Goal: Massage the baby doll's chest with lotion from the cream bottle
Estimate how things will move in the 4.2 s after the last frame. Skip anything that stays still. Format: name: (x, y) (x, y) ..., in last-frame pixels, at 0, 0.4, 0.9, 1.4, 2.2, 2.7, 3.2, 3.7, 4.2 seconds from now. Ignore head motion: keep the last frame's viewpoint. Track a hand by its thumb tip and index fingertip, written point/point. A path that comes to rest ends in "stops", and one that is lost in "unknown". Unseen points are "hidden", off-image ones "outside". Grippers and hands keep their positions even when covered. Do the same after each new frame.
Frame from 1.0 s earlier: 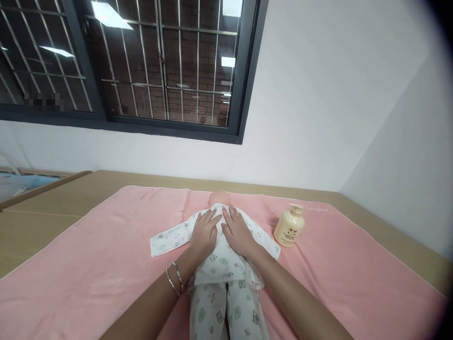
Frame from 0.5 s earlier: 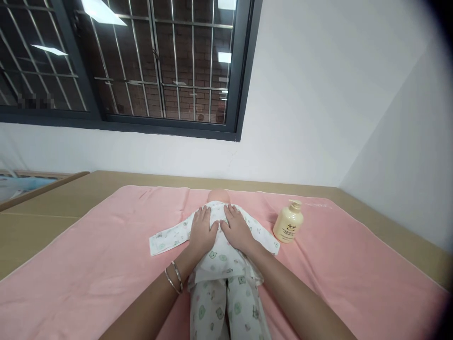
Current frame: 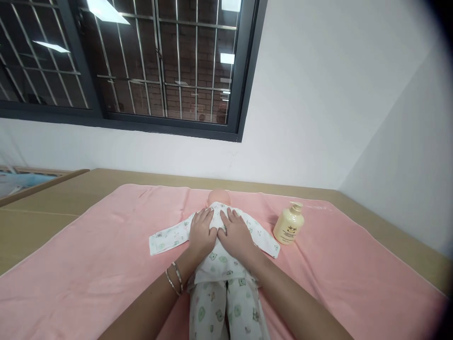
left hand: (211, 227)/(214, 211) (212, 224)/(214, 211) (213, 221)/(212, 210) (213, 220)/(209, 208) (213, 219)/(208, 205) (212, 218)/(212, 208) (234, 221)/(236, 215) (264, 186)/(273, 193) (253, 194)/(266, 202)
right hand: (222, 229)/(221, 211) (223, 225)/(227, 209) (223, 223)/(233, 208) (224, 225)/(228, 205) (223, 223)/(226, 204) (218, 229)/(215, 214) (317, 204)/(314, 189) (310, 210)/(294, 196) (299, 207)/(289, 201)

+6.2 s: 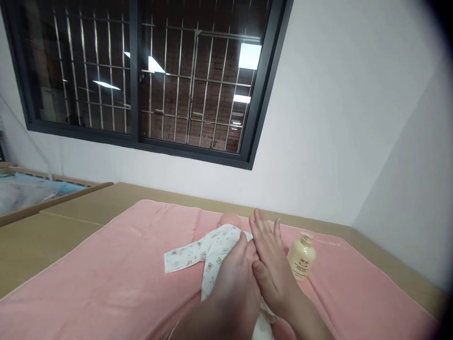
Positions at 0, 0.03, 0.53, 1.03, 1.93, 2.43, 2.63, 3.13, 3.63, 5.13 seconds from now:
left hand: (250, 232)/(271, 227) (247, 231)/(270, 227) (225, 236)/(240, 234) unknown
right hand: (255, 261)/(254, 219) (251, 263)/(252, 220) (220, 290)/(216, 260) (251, 277)/(241, 233) (230, 247)/(224, 231) (230, 248)/(226, 233) (236, 238)/(236, 230) stops

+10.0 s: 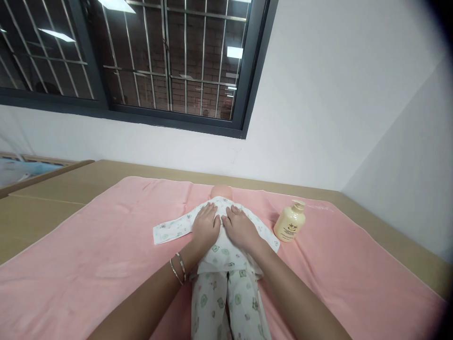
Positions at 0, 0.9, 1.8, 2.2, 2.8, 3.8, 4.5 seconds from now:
left hand: (216, 216)/(218, 208) (213, 221)/(218, 205) (213, 222)/(219, 211) (216, 216)/(217, 205) (214, 215)/(217, 205) (215, 189)/(222, 189) (268, 185)/(278, 191)
right hand: (225, 216)/(226, 208) (224, 220)/(227, 207) (223, 222)/(223, 209) (224, 216)/(226, 200) (223, 216)/(222, 202) (289, 207)/(285, 189) (310, 207)/(297, 208)

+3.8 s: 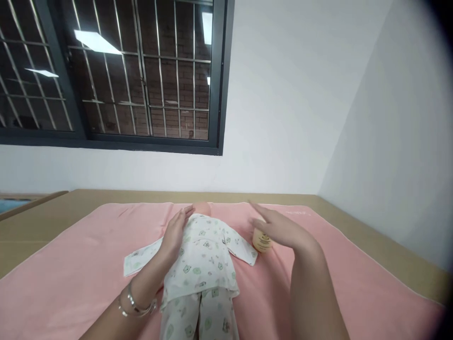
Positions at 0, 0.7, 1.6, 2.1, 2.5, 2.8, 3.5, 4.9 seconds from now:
left hand: (186, 209)/(196, 208) (240, 199)/(253, 203) (184, 220)/(213, 211) (189, 225)/(206, 214) (166, 207)/(181, 204) (183, 221)/(189, 220) (185, 225)/(191, 221) (197, 233)/(198, 227)
right hand: (251, 219)/(251, 202) (277, 216)/(267, 218) (155, 313)/(136, 295) (182, 253)/(185, 215) (163, 286)/(160, 246) (186, 239)/(180, 231) (199, 233)/(203, 222) (203, 230)/(203, 221)

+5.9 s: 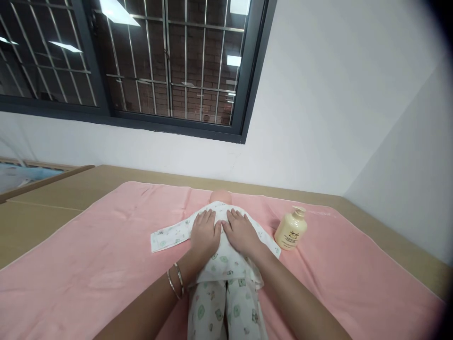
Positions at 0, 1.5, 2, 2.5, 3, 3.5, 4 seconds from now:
left hand: (218, 221)/(218, 213) (216, 222)/(213, 208) (212, 230)/(218, 212) (216, 224)/(216, 211) stops
right hand: (224, 221)/(227, 211) (227, 219)/(228, 209) (222, 233)/(225, 215) (225, 221)/(229, 209) (225, 221)/(228, 209) (223, 230)/(222, 216) (222, 223)/(224, 209)

